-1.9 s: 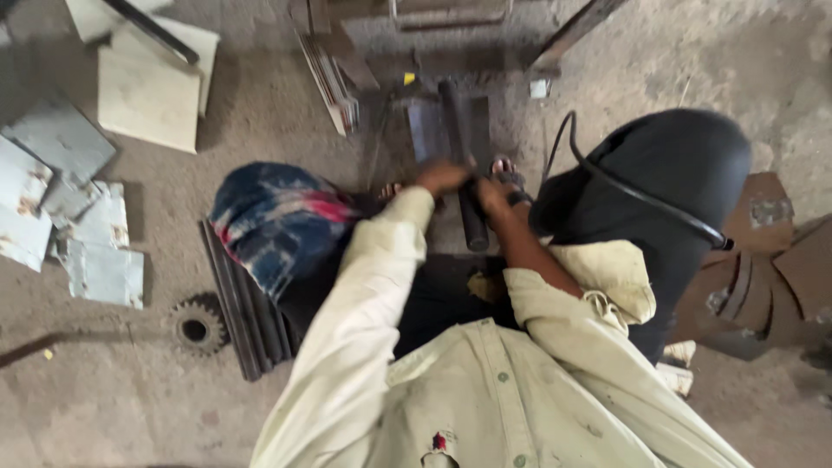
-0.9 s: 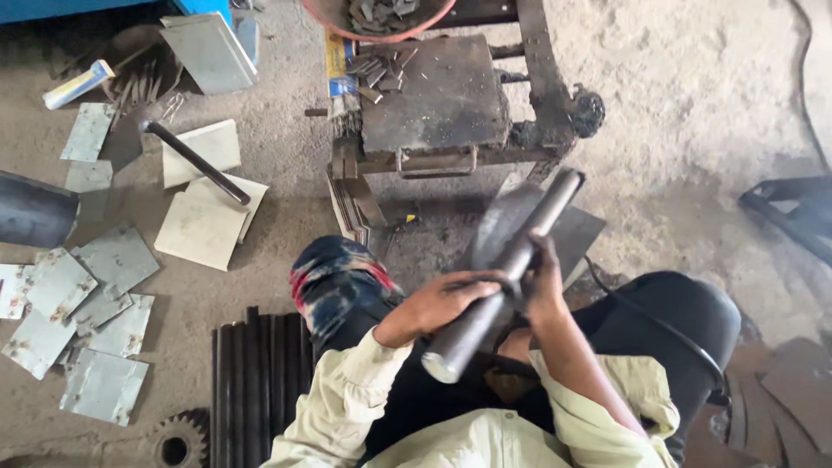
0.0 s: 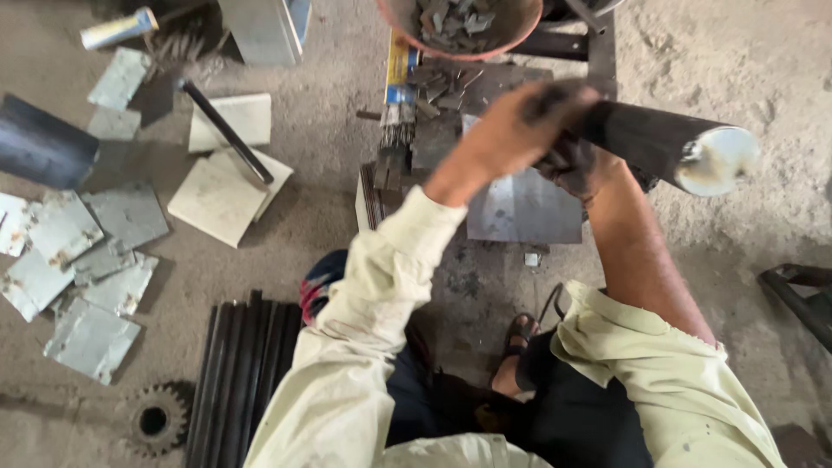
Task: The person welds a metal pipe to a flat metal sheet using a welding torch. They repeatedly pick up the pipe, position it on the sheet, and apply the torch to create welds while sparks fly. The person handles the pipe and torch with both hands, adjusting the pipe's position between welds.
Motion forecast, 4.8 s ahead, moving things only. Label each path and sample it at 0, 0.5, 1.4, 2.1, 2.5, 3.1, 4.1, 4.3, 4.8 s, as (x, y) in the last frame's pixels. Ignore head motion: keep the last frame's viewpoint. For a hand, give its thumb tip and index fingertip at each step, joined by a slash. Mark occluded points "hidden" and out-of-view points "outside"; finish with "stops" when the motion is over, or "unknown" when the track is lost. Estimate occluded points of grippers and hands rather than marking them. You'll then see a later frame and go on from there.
steel pipe with attached flat plate: (598, 137) (573, 119) (571, 108) stops
welding electrode holder: hidden hidden hidden (706, 395) (751, 255) (644, 233) (661, 228) (659, 230) (626, 248)
small metal tab: hidden hidden (417, 126) (467, 156) (476, 145) hidden hidden hidden hidden
left hand: (574, 104)/(580, 95) (437, 124)/(428, 102) (431, 125)/(419, 114) (465, 168)/(446, 164) (483, 161)/(459, 167) (524, 138)/(503, 124) (506, 133)/(490, 125) (506, 132)/(489, 114) (516, 132)/(512, 128)
right hand: (583, 94)/(548, 120) (590, 93)/(556, 118) (755, 343)/(742, 352) (728, 372)/(715, 368) (766, 253)/(742, 241) (592, 236)/(661, 231) (607, 229)/(668, 210) (616, 230)/(655, 222) (656, 244)/(628, 230)

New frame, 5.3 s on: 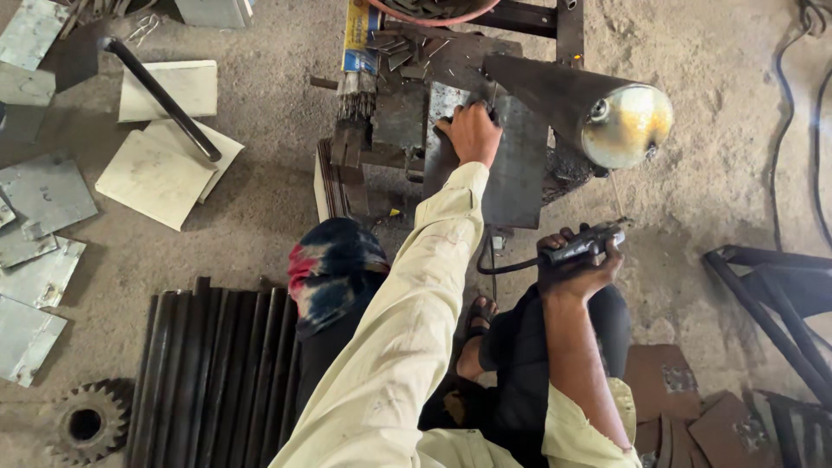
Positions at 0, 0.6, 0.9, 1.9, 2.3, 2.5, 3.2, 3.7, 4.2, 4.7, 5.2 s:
welding electrode holder: (582, 244) (589, 242) (592, 241) (575, 220) (572, 221) (569, 217) (563, 220) (570, 220) (564, 223) (581, 238) (568, 237)
left hand: (491, 117)/(487, 115) (491, 114)/(484, 113) (491, 114)/(484, 114) (483, 113)/(466, 109) (483, 115)/(468, 112) (485, 122)/(475, 116) (483, 112)/(467, 110) (484, 118)/(478, 118) (483, 118)/(477, 122) (481, 115)/(473, 116) (477, 110)/(462, 106)
right hand: (613, 242)/(584, 226) (616, 241)/(587, 224) (615, 242)/(591, 223) (546, 217)/(574, 212) (548, 218)/(570, 214) (551, 217)/(563, 212) (545, 215)/(561, 213) (551, 217)/(565, 211) (552, 219)/(559, 214) (567, 228)/(567, 229) (562, 231)/(562, 230)

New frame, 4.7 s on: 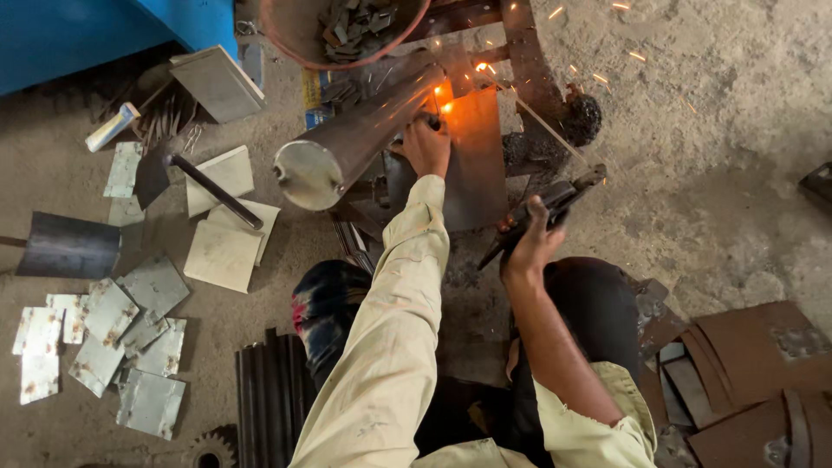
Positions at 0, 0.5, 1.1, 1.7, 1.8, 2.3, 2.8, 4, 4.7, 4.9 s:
steel pipe with attached flat plate: (377, 122) (377, 122) (377, 122) (377, 122) (411, 119) (421, 126) (415, 129) (403, 138) (389, 120) (391, 122)
welding electrode holder: (553, 205) (540, 209) (545, 214) (542, 216) (539, 218) (524, 216) (529, 193) (528, 190) (516, 188) (515, 188)
left hand: (443, 119)/(437, 123) (445, 114)/(434, 116) (446, 120)/(389, 109) (447, 123)/(406, 72) (450, 130)/(416, 70) (430, 123)/(416, 72) (438, 137)/(412, 70) (454, 144)/(418, 81) (403, 129)/(407, 115) (410, 130)/(410, 118)
right hand: (532, 200)/(540, 201) (529, 205)/(536, 203) (552, 207)/(541, 196) (551, 205)/(535, 198) (549, 204)/(532, 200) (531, 205)/(522, 202) (492, 213)/(541, 189) (500, 205)/(525, 183) (486, 203)/(520, 186) (482, 205)/(520, 182)

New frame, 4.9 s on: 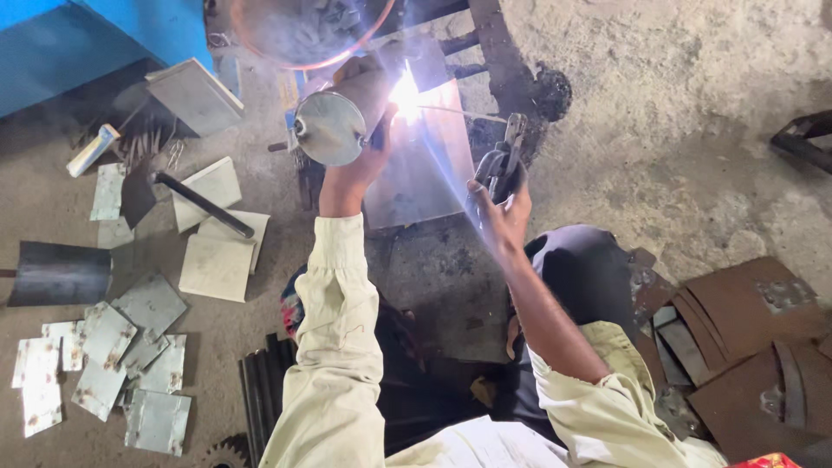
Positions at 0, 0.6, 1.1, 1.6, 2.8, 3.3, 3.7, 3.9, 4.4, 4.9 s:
welding electrode holder: (502, 162) (513, 165) (512, 161) (503, 164) (484, 173) (511, 169) (505, 164) stops
right hand: (470, 184)/(507, 156) (494, 173)/(500, 164) (480, 181)/(505, 158) (475, 192)/(507, 161) (458, 204)/(483, 165) (495, 171)/(504, 168) (486, 171)/(497, 167) (483, 171)/(494, 167) (484, 169)/(490, 166) (490, 170)/(492, 170)

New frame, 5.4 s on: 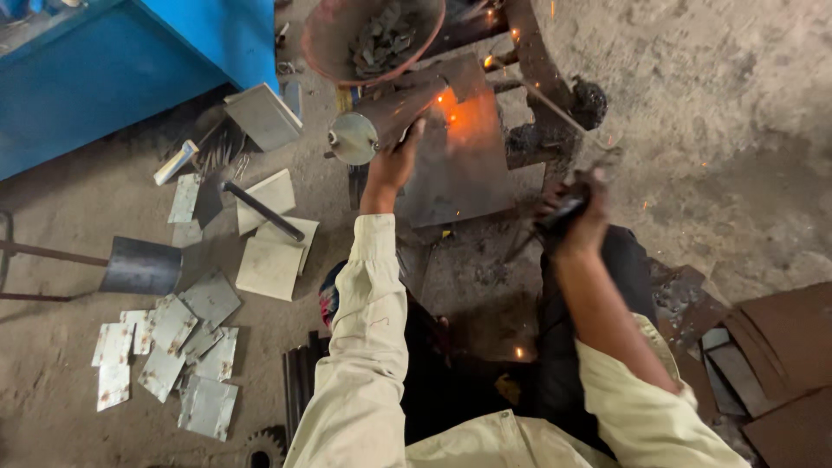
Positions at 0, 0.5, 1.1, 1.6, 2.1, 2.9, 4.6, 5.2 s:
steel pipe with attached flat plate: (397, 114) (381, 94) (688, 125) (782, 425) outside hidden hidden hidden
welding electrode holder: (567, 208) (661, 341) (645, 334) (628, 327) stops
rusty metal plate with weld marks: (681, 299) (681, 299) (681, 299) (681, 299) (681, 299) (681, 299) (676, 315) (656, 386)
left hand: (414, 129)/(405, 112) (387, 131)/(375, 122) (674, 334)/(705, 264) (515, 249)/(531, 204) (414, 211)/(420, 182) (412, 242)/(417, 220) (405, 291)/(405, 273) (424, 254)/(421, 236)
right hand: (599, 177)/(574, 185) (706, 334)/(662, 323) (597, 372)/(608, 323) (736, 442)/(729, 441) (793, 461)/(807, 461) (768, 430)/(788, 426) (612, 345)/(611, 350) (707, 400)/(726, 416)

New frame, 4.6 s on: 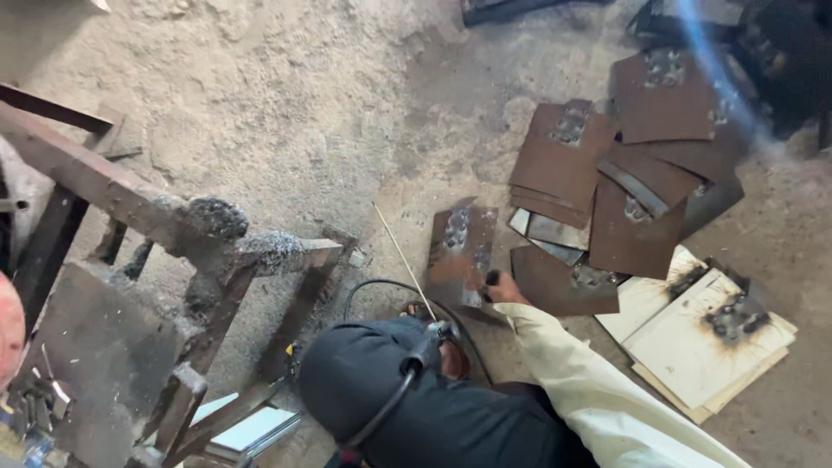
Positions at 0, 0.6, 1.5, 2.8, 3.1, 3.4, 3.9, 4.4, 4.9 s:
rusty metal plate with weld marks: (462, 254) (515, 299) (94, 360) (158, 372) outside outside hidden hidden hidden
left hand: (301, 448)/(287, 432) (259, 435)/(241, 422) (274, 391)/(230, 391) (225, 387)/(221, 397) outside outside outside outside outside
right hand: (475, 282)/(480, 284) (550, 261)/(569, 257) (119, 339)/(126, 319) (252, 351)/(262, 338) (309, 378)/(303, 368) (346, 359)/(343, 347) (360, 335)/(354, 324) (274, 432)/(269, 417) outside

